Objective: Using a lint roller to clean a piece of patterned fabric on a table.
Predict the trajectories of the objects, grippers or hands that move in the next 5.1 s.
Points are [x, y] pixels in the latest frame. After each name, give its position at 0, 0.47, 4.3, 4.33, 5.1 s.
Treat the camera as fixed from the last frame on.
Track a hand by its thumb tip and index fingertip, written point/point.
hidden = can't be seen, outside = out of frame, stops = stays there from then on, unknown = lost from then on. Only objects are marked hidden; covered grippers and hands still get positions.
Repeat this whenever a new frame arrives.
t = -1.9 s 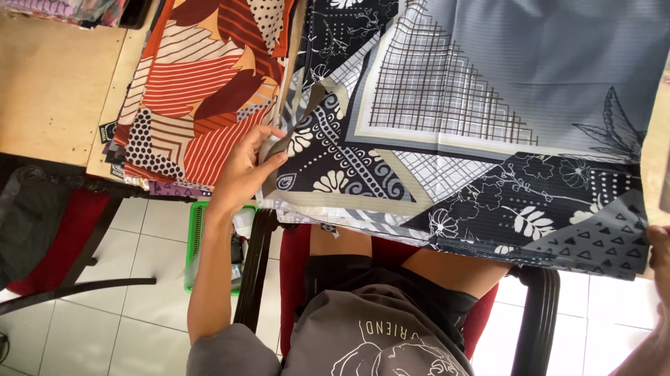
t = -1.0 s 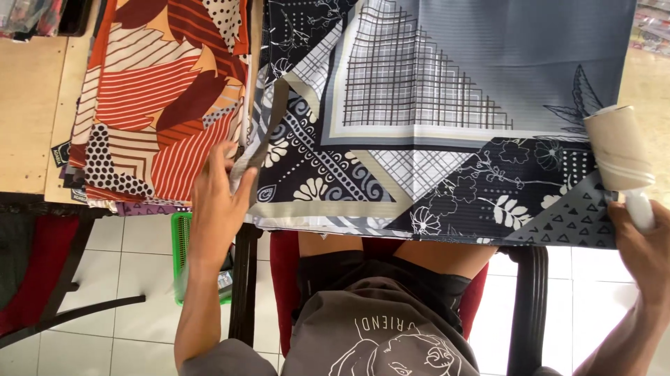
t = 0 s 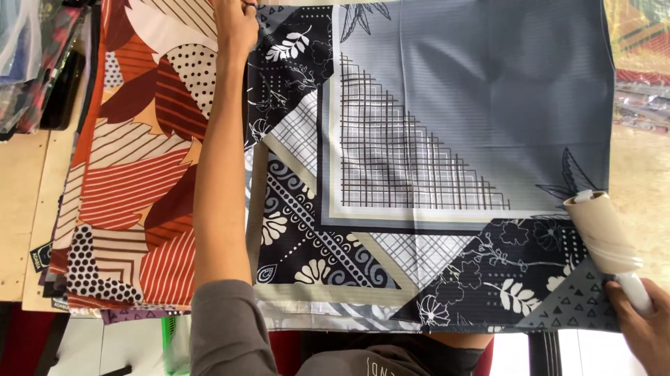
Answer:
lint roller with white handle: [609, 245] [609, 247] [585, 205] [584, 205] [491, 269]
grey and black patterned fabric: [429, 162] [428, 161] [369, 293] [374, 297] [412, 203]
left hand: [247, 5]/[251, 6] [256, 27]/outside [270, 265]/[282, 265] [268, 262]/[280, 265] [291, 356]/[289, 328]
right hand: [611, 283]/[616, 303] [610, 283]/[612, 296] [571, 261]/[574, 252] [559, 270]/[580, 259] [500, 263]/[511, 280]

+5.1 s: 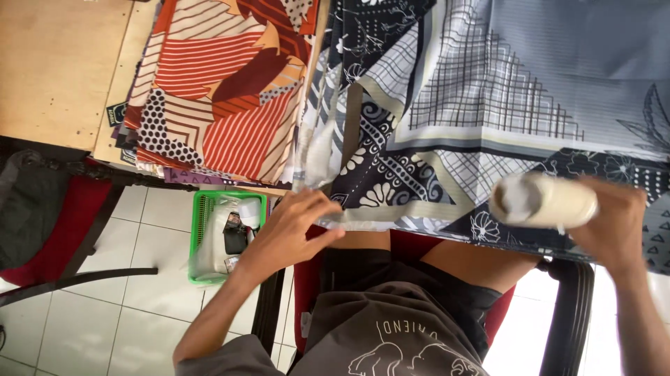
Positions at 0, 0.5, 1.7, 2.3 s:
lint roller with white handle: [553, 203] [345, 31] [323, 36] [314, 17]
grey and black patterned fabric: [502, 99] [490, 80] [477, 64] [476, 56]
left hand: [346, 234]/[343, 216] [331, 185]/[317, 181] [314, 179]/[311, 183] [298, 176]/[300, 172]
right hand: [564, 197]/[573, 215] [378, 9]/[346, 6] [356, 21]/[333, 14] [349, 5]/outside

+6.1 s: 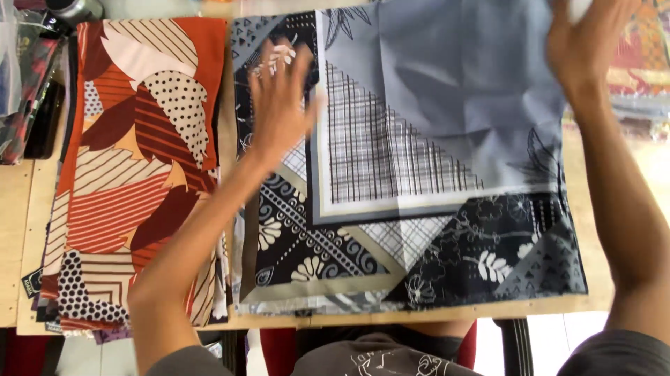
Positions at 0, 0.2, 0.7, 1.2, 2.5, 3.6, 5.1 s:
lint roller with white handle: hidden [476, 118] [548, 232] [608, 252] [543, 160] [554, 240] [347, 217]
left hand: [327, 92]/[305, 48] [366, 210]/[360, 158] [378, 261]/[378, 204] [384, 289]/[396, 235] [370, 200]/[361, 141] [392, 262]/[406, 197] [304, 232]/[282, 191]

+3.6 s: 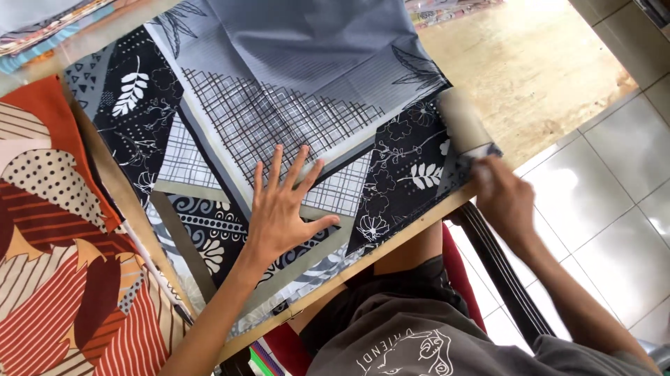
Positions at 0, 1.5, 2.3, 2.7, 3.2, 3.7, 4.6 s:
lint roller with white handle: [468, 131] [285, 205] [285, 205] [304, 181] [418, 151] [392, 165] [470, 151]
left hand: [341, 222]/[322, 158] [246, 239]/[205, 214] [243, 258]/[219, 230] [306, 269]/[274, 226] [312, 282]/[294, 238] [299, 274]/[302, 274] [326, 248]/[298, 200]
right hand: [472, 192]/[475, 173] [395, 140]/[404, 90] [326, 220]/[330, 186] [339, 230]/[330, 212] [442, 198]/[426, 197] [418, 208]/[404, 200] [478, 202]/[470, 201]

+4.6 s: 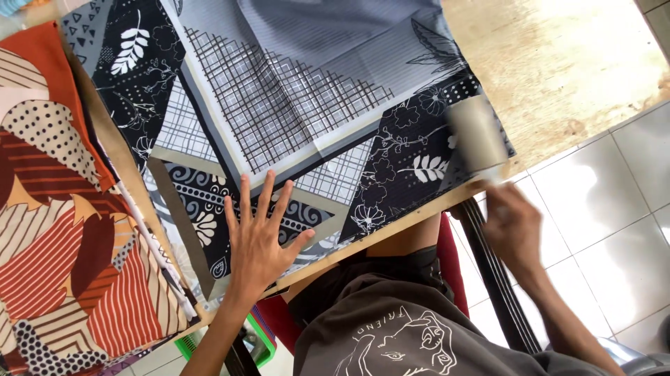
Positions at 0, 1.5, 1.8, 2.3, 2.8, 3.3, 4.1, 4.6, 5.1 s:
lint roller with white handle: [481, 144] [452, 37] [331, 113] [468, 47] [496, 80] [393, 142] [480, 133] [407, 178] [403, 161]
left hand: [315, 231]/[291, 180] [298, 128]/[259, 81] [300, 128]/[260, 81] [298, 127]/[258, 78] [299, 128]/[260, 82] [348, 184]/[320, 111] stops
right hand: [481, 199]/[472, 197] [451, 94]/[440, 94] [368, 147]/[358, 150] [461, 108]/[451, 104] [489, 133]/[482, 127] [417, 192]/[408, 182] [485, 185]/[472, 177] [433, 222]/[417, 218] [422, 216]/[412, 210]

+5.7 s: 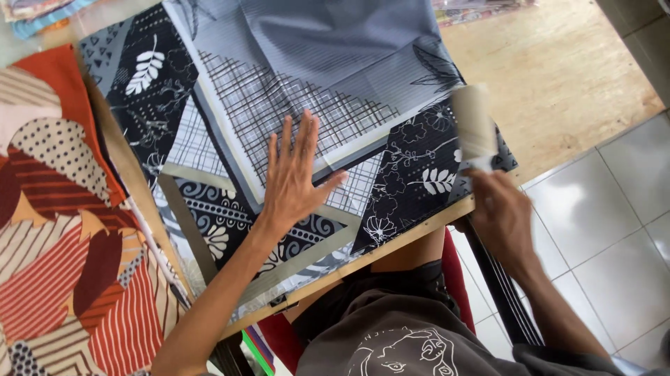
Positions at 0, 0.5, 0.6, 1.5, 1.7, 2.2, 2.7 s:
lint roller with white handle: [475, 131] [328, 131] [298, 141] [234, 284] [212, 188] [231, 170] [270, 279]
left hand: [346, 180]/[316, 119] [328, 189]/[306, 148] [314, 217]/[294, 179] [152, 154]/[156, 131] [148, 154]/[157, 131] [173, 157]/[191, 138] [205, 149]/[189, 134]
right hand: [473, 185]/[461, 177] [360, 170]/[362, 148] [336, 170]/[334, 146] [282, 258]/[261, 258] [260, 193]/[251, 184] [278, 178]/[277, 173] [303, 247]/[293, 247]

